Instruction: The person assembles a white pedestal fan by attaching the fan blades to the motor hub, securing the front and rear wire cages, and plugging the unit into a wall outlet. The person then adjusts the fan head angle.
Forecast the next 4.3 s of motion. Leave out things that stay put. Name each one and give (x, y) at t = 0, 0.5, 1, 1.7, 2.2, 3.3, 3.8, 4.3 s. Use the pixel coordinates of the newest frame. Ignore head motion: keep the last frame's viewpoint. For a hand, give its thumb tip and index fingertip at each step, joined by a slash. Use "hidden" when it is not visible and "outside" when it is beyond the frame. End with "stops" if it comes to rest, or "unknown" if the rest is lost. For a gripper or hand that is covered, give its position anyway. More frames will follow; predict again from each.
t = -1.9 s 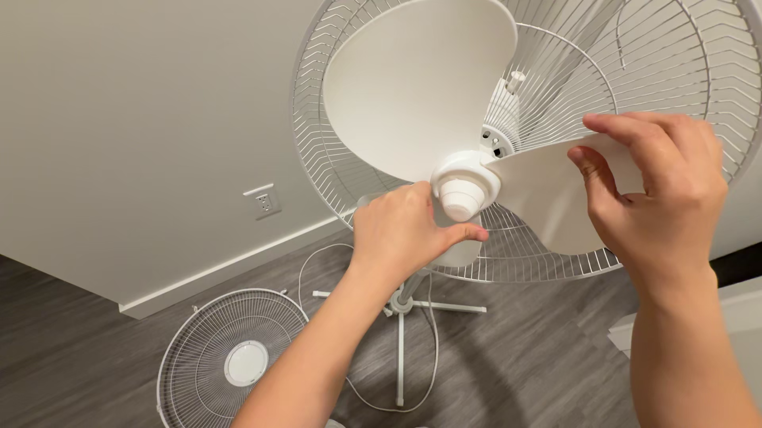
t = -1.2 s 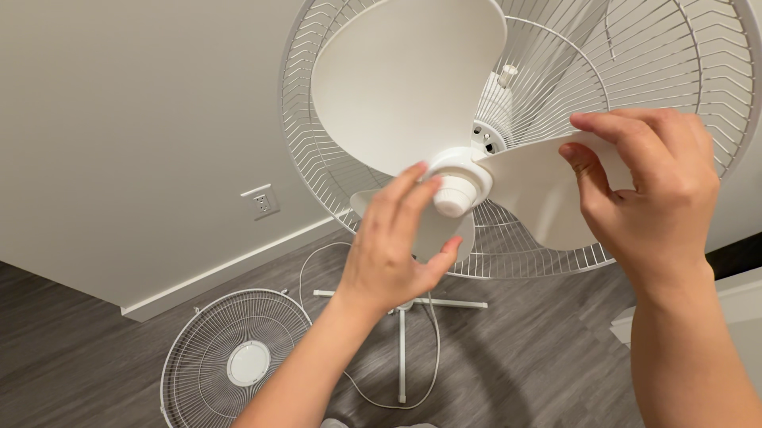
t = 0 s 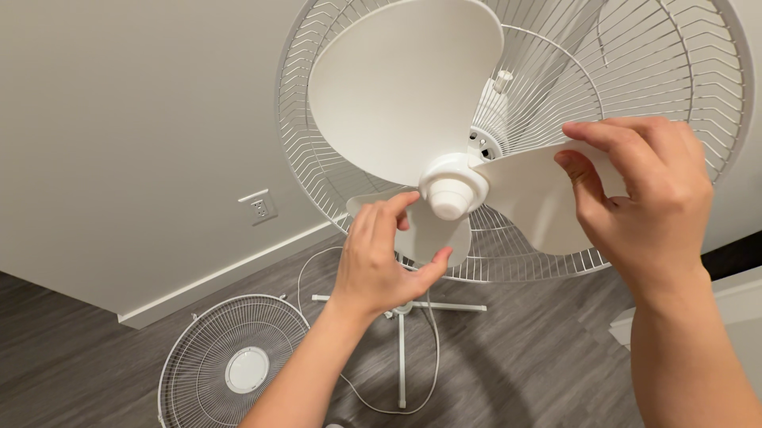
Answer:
left hand: (444, 250)/(415, 190) (438, 239)/(411, 182) (448, 235)/(443, 185) (443, 224)/(442, 180) (457, 217)/(464, 182) (476, 187)/(435, 216) (473, 180)/(438, 217) (470, 184)/(432, 217)
right hand: (570, 155)/(577, 142) (566, 152)/(573, 139) (569, 147)/(571, 137) (562, 151)/(570, 138) (562, 152)/(566, 134) (558, 151)/(560, 140) (561, 150)/(564, 140) (554, 156)/(550, 142)

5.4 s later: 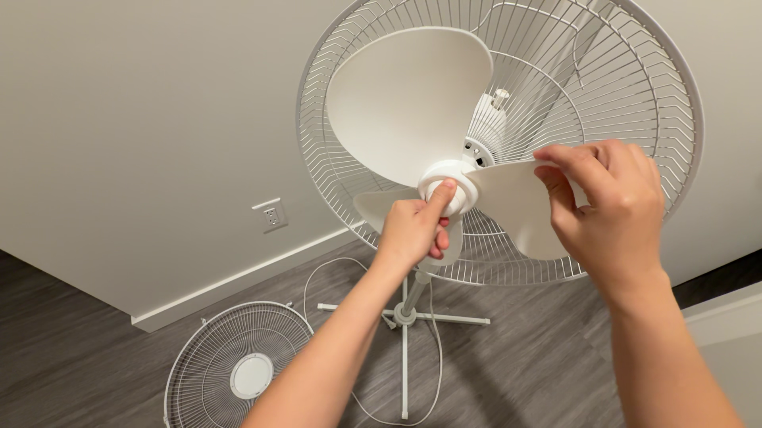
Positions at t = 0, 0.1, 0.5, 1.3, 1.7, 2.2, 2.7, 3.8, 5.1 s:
white pedestal fan with rear cage: (477, 155) (477, 155) (477, 155) (477, 155) (477, 155) (477, 155) (477, 155) (491, 160) (509, 153)
left hand: (449, 183)/(444, 228) (443, 180)/(445, 226) (446, 178)/(445, 225) (451, 184)/(446, 228) (448, 181)/(451, 224) (450, 181)/(445, 226) (454, 183)/(446, 227) (312, 166)/(327, 164) (318, 170)/(331, 165)
right hand: (544, 166)/(544, 157) (547, 171)/(546, 162) (542, 175)/(549, 166) (544, 177)/(549, 177) (540, 175)/(547, 177) (544, 174)/(549, 174) (538, 190)/(545, 174) (683, 205)/(667, 187) (696, 205)/(682, 180)

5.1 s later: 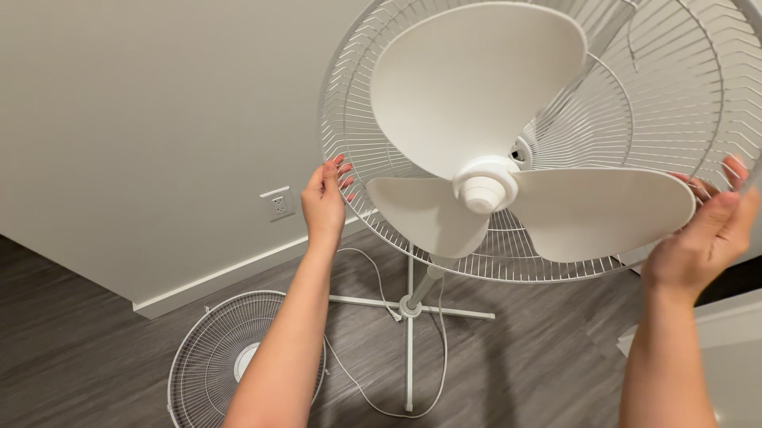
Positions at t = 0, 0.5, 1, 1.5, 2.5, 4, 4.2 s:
front wire grille with center disc: (250, 363) (250, 363) (250, 363) (233, 361) (177, 405) outside outside
white pedestal fan with rear cage: (519, 152) (437, 370) stops
left hand: (329, 162)/(342, 158) (276, 310)/(274, 300) (207, 425)/(179, 425) (244, 427)/outside outside/(195, 421) outside outside
right hand: (726, 209)/(710, 183) (410, 313)/(411, 293) (333, 333)/(345, 310) (321, 403)/(308, 368) (305, 398)/(279, 395) outside/(336, 426) (343, 427)/outside

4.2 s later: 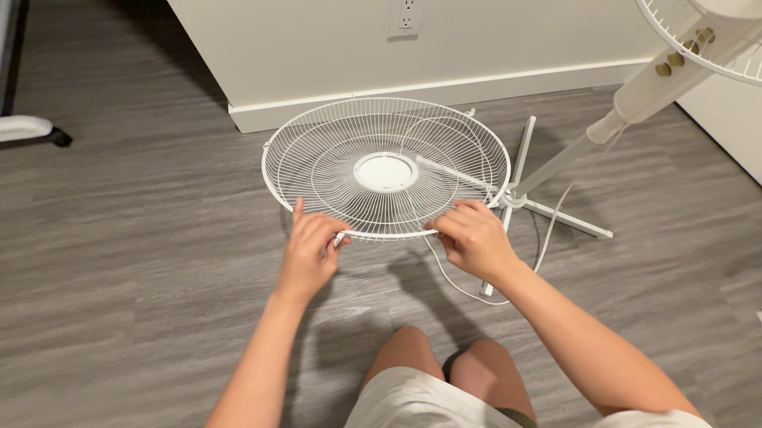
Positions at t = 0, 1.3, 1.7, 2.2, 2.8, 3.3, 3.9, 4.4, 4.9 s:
front wire grille with center disc: (386, 171) (397, 201) (408, 214) (404, 195) (414, 203) (423, 202) (406, 190) (399, 199) (391, 190)
left hand: (339, 238)/(346, 227) (283, 199)/(292, 143) (310, 206)/(302, 153) (301, 187)/(288, 132) (318, 172)/(316, 129) (321, 147)/(323, 119) (368, 142)/(348, 80) (411, 124)/(390, 56) (483, 183)/(499, 126)
right hand: (443, 235)/(431, 227) (524, 187)/(512, 192) (532, 206)/(519, 208) (522, 193)/(511, 195) (508, 214)/(496, 217) (515, 213)/(502, 217) (525, 194)/(512, 198) (515, 189)/(502, 193) (503, 164)/(493, 170)

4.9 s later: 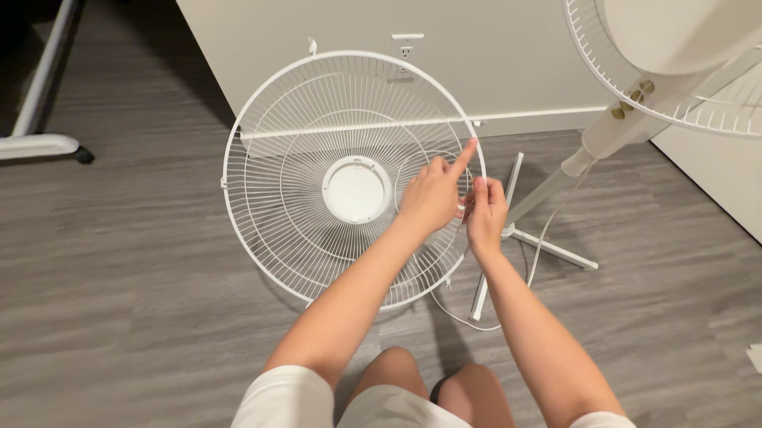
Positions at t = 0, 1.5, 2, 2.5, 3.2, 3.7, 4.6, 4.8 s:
front wire grille with center disc: (356, 189) (407, 158) (427, 194) (439, 206) (543, 205) (685, 14) outside outside
left hand: (460, 196)/(473, 142) (320, 270)/(309, 245) (325, 180)/(294, 125) (334, 138)/(345, 108) (627, 7)/outside outside unknown
right hand: (481, 179)/(473, 185) (527, 183)/(511, 190) (540, 225)/(523, 228) (534, 229)/(516, 232) (509, 220)/(494, 234) outside/(700, 114) unknown

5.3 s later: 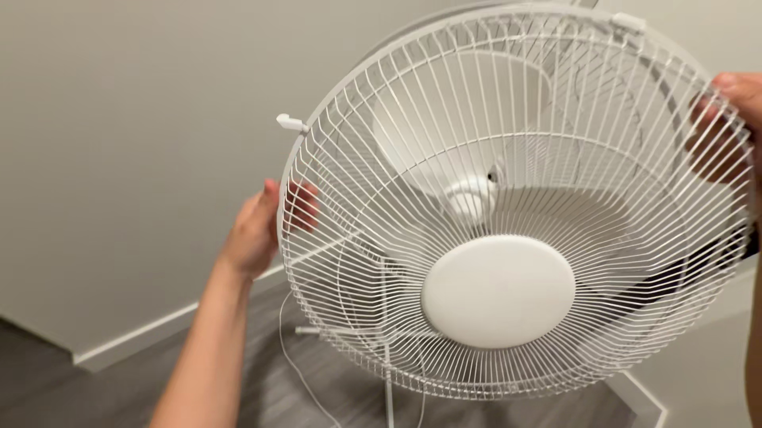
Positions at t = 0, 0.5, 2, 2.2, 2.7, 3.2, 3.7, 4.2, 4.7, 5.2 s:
front wire grille with center disc: (499, 289) (478, 253) (459, 251) (452, 255) (452, 253) (446, 253) (438, 259) (528, 216) (565, 133) (517, 130)
left hand: (269, 183)/(310, 192) (272, 159)/(289, 184) (267, 156)/(284, 181) (264, 154)/(280, 180) (271, 152)/(285, 181) (273, 166)/(288, 188) (244, 189)/(267, 189) (278, 102)/(230, 107) outside outside
right hand: (708, 89)/(691, 123) (689, 71)/(671, 85) (669, 69)/(674, 108) (663, 81)/(668, 118) (651, 93)/(655, 125) (643, 99)/(657, 119) (649, 61)/(683, 94) outside outside outside

